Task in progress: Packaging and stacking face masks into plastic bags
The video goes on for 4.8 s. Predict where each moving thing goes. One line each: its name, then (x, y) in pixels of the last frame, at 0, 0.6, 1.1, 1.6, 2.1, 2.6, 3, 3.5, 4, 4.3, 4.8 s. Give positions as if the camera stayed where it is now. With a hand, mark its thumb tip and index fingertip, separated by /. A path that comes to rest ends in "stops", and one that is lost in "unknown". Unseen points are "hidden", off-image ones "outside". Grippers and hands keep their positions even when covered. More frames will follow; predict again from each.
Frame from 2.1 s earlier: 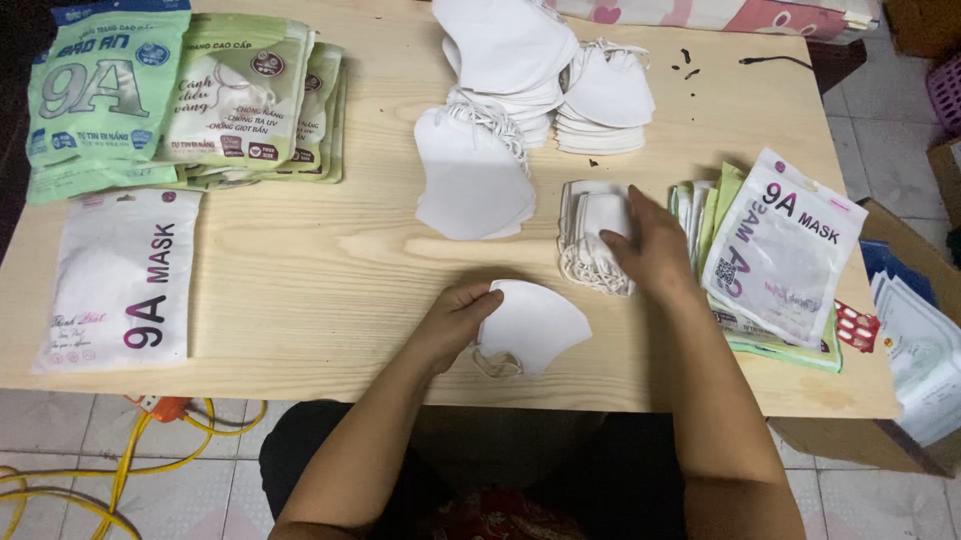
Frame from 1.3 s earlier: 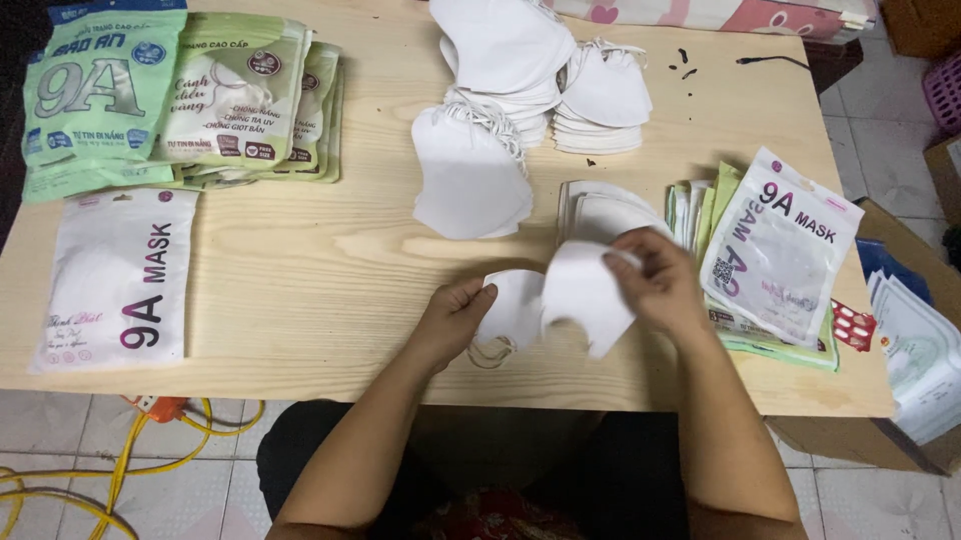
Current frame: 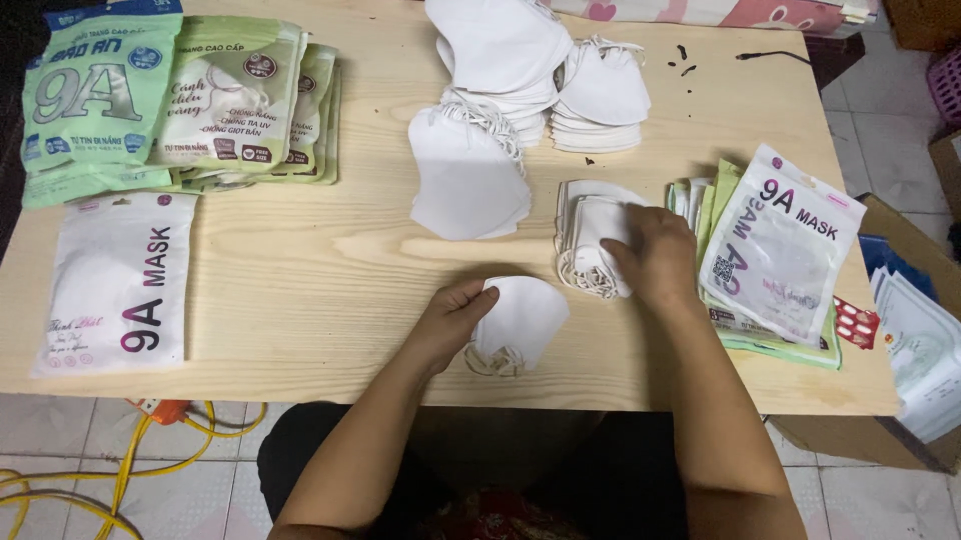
stack of white face masks: (518, 322) (504, 317) (517, 322) (524, 324) (524, 323) (517, 316) (497, 314) (514, 314) stops
white face mask: (605, 235) (577, 287) (523, 318) (530, 321) (530, 319) (524, 311) hidden hidden hidden hidden hidden
white face mask: hidden (614, 228) (614, 228) (614, 228) (607, 247) (611, 246) (553, 302) (522, 308) (533, 309) stops
left hand: (497, 290)/(511, 287) (493, 284)/(507, 281) (489, 280)/(510, 280) (502, 292)/(513, 288) (498, 292)/(508, 284) (487, 286)/(499, 275) (485, 277)/(497, 266) (495, 281)/(506, 271) (491, 287)/(503, 276) stops
right hand: (609, 243)/(628, 209) (599, 253)/(598, 240) (523, 291)/(534, 282) (602, 233)/(611, 217) (622, 235)/(630, 223) (639, 225)/(641, 219) (569, 274)/(573, 255) (530, 280)/(535, 275) (612, 247)/(636, 210) (619, 244)/(638, 211) (635, 228)/(633, 218)

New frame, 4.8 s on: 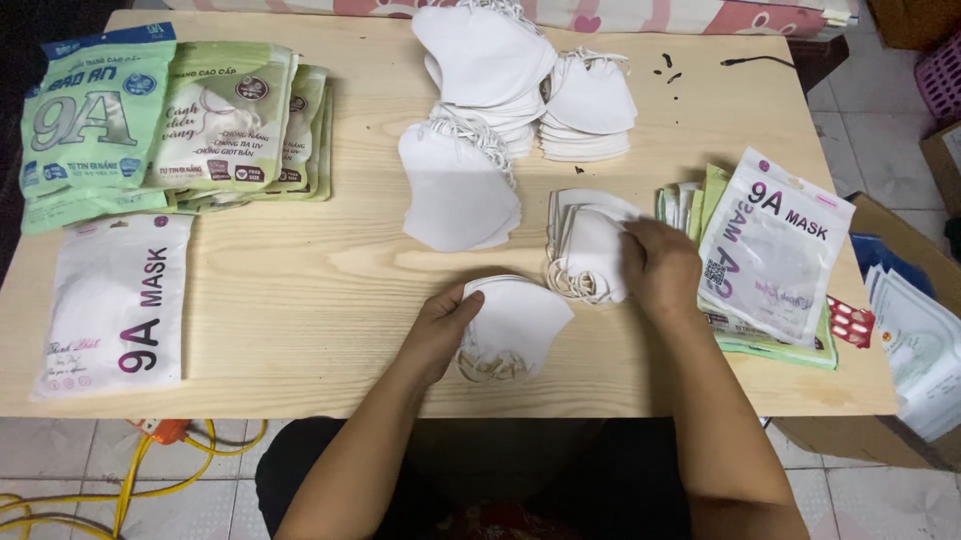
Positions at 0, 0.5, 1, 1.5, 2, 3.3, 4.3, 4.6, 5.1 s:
white face mask: (601, 251) (526, 318) (515, 321) (519, 320) (513, 323) hidden hidden hidden hidden
white face mask: hidden (612, 241) (612, 241) (599, 241) (592, 271) (525, 324) hidden hidden hidden
white face mask: hidden hidden hidden hidden hidden (601, 246) (538, 319) (525, 321) (525, 322)
left hand: (482, 296)/(492, 285) (481, 295)/(494, 285) (492, 299)/(502, 288) (482, 305)/(487, 265) (485, 308)/(502, 294) stops
right hand: (625, 234)/(623, 224) (542, 286)/(544, 282) (526, 293)/(532, 293) (597, 253)/(628, 214) (610, 252)/(617, 238) (604, 251)/(631, 220) (548, 292)/(548, 284) (539, 296)/(535, 287) (587, 244)/(587, 236)

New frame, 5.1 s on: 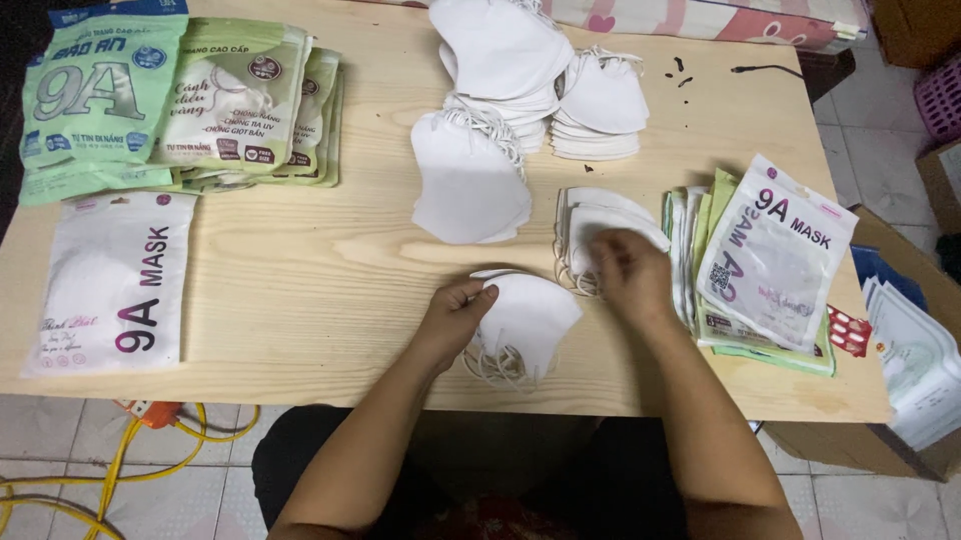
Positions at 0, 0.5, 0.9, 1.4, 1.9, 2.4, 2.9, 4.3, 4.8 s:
white face mask: (608, 234) (602, 244) (609, 247) (537, 306) (531, 317) (531, 314) hidden hidden hidden
white face mask: hidden hidden hidden (610, 237) (610, 237) (603, 245) (547, 313) (534, 320) (533, 319)
right hand: (596, 243)/(596, 235) (623, 238)/(635, 220) (649, 233)/(647, 229) (564, 274)/(561, 269) (596, 243)/(619, 220) (629, 233)/(632, 224) (557, 288)/(556, 279) (602, 247)/(635, 203) (658, 229)/(657, 225)

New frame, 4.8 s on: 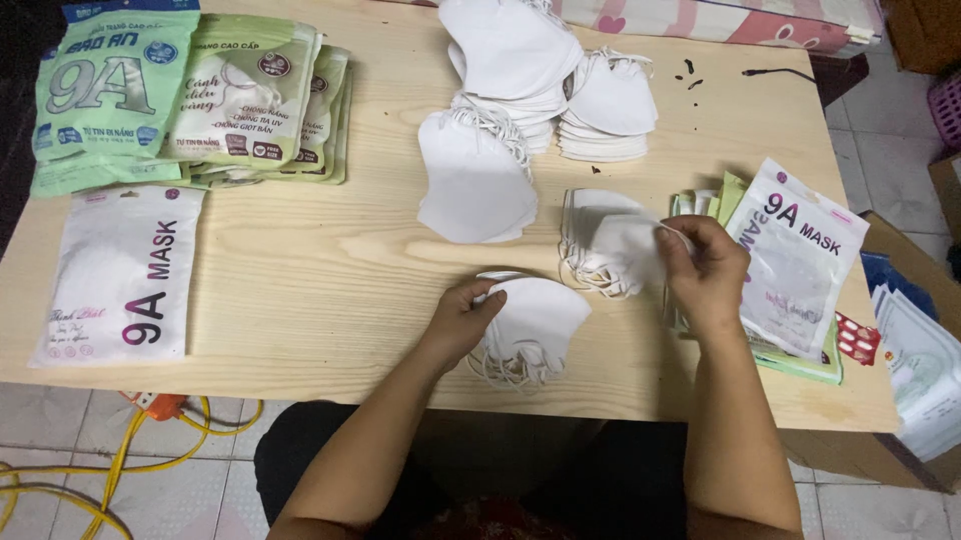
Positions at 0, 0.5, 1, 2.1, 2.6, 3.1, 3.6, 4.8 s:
white face mask: (626, 249) (546, 319) (539, 320) (540, 319) hidden hidden hidden hidden
white face mask: hidden (626, 239) (626, 239) (618, 255) (561, 318) (540, 319) stops
left hand: (506, 292)/(513, 288) (508, 290)/(515, 288) (510, 295)/(513, 289) (507, 313)/(521, 300) (505, 288)/(516, 286) (501, 285)/(513, 292) (502, 287)/(512, 298) (505, 292)/(521, 287)
right hand: (666, 232)/(665, 228) (555, 288)/(555, 276) (559, 271)/(565, 255) (626, 252)/(638, 240) (571, 300)/(570, 275) (558, 297)/(552, 270) (581, 288)/(569, 273) (565, 286)/(559, 279)

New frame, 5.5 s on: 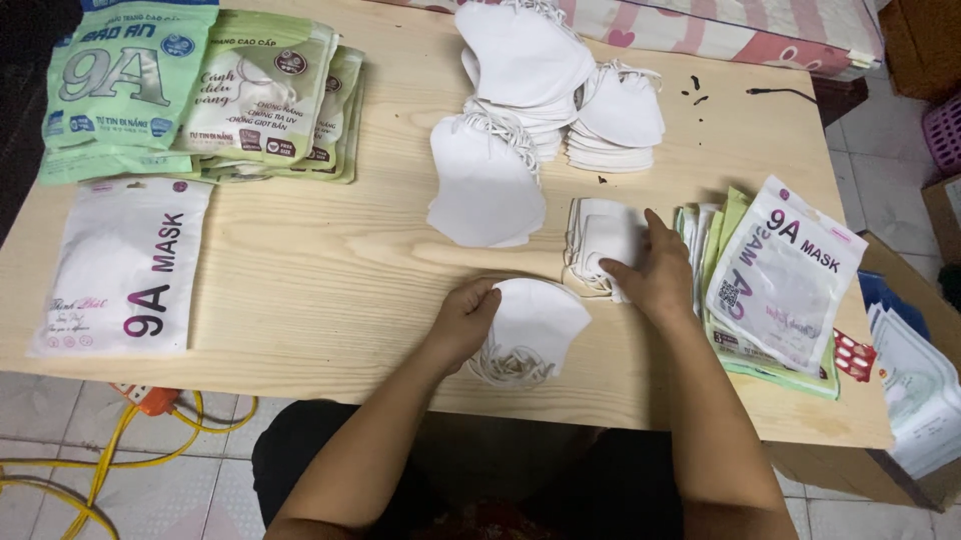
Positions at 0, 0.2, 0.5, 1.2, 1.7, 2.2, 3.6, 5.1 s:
white face mask: (611, 243) (611, 243) (609, 252) (562, 319) (543, 321) (540, 322) (537, 328) hidden
white face mask: hidden hidden hidden (618, 233) (618, 233) (618, 233) (604, 238) (546, 325)
right hand: (603, 267)/(650, 213) (625, 242)/(644, 216) (617, 253)/(632, 234) (582, 287)/(586, 268) (563, 287)/(557, 277) (558, 283)/(555, 274) (597, 244)/(626, 210) (547, 291)/(550, 286)

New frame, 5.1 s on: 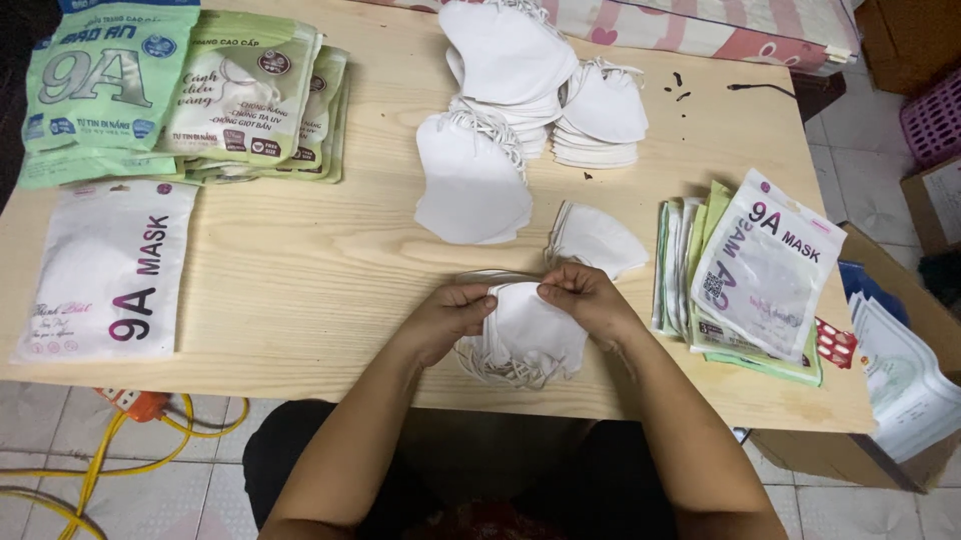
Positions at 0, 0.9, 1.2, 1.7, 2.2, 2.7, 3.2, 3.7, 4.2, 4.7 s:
white face mask: (602, 240) (602, 240) (582, 246) (588, 248) (590, 321) (554, 316) (541, 318) (536, 321) (534, 324) (538, 329)
left hand: (499, 302)/(510, 293) (497, 299)/(502, 296) (498, 300)/(503, 294) (498, 300)/(503, 296) (492, 302)/(497, 298) (496, 302)/(502, 297) (498, 301)/(507, 296) (497, 302)/(508, 296) (497, 296)/(506, 295) (498, 312)/(498, 278)
right hand: (539, 290)/(541, 285) (575, 261)/(624, 212) (597, 254)/(620, 225) (609, 244)/(620, 233) (615, 300)/(616, 274) (568, 297)/(565, 282) (549, 300)/(549, 286) (555, 296)/(555, 284) (547, 300)/(544, 294) (554, 280)/(555, 275)

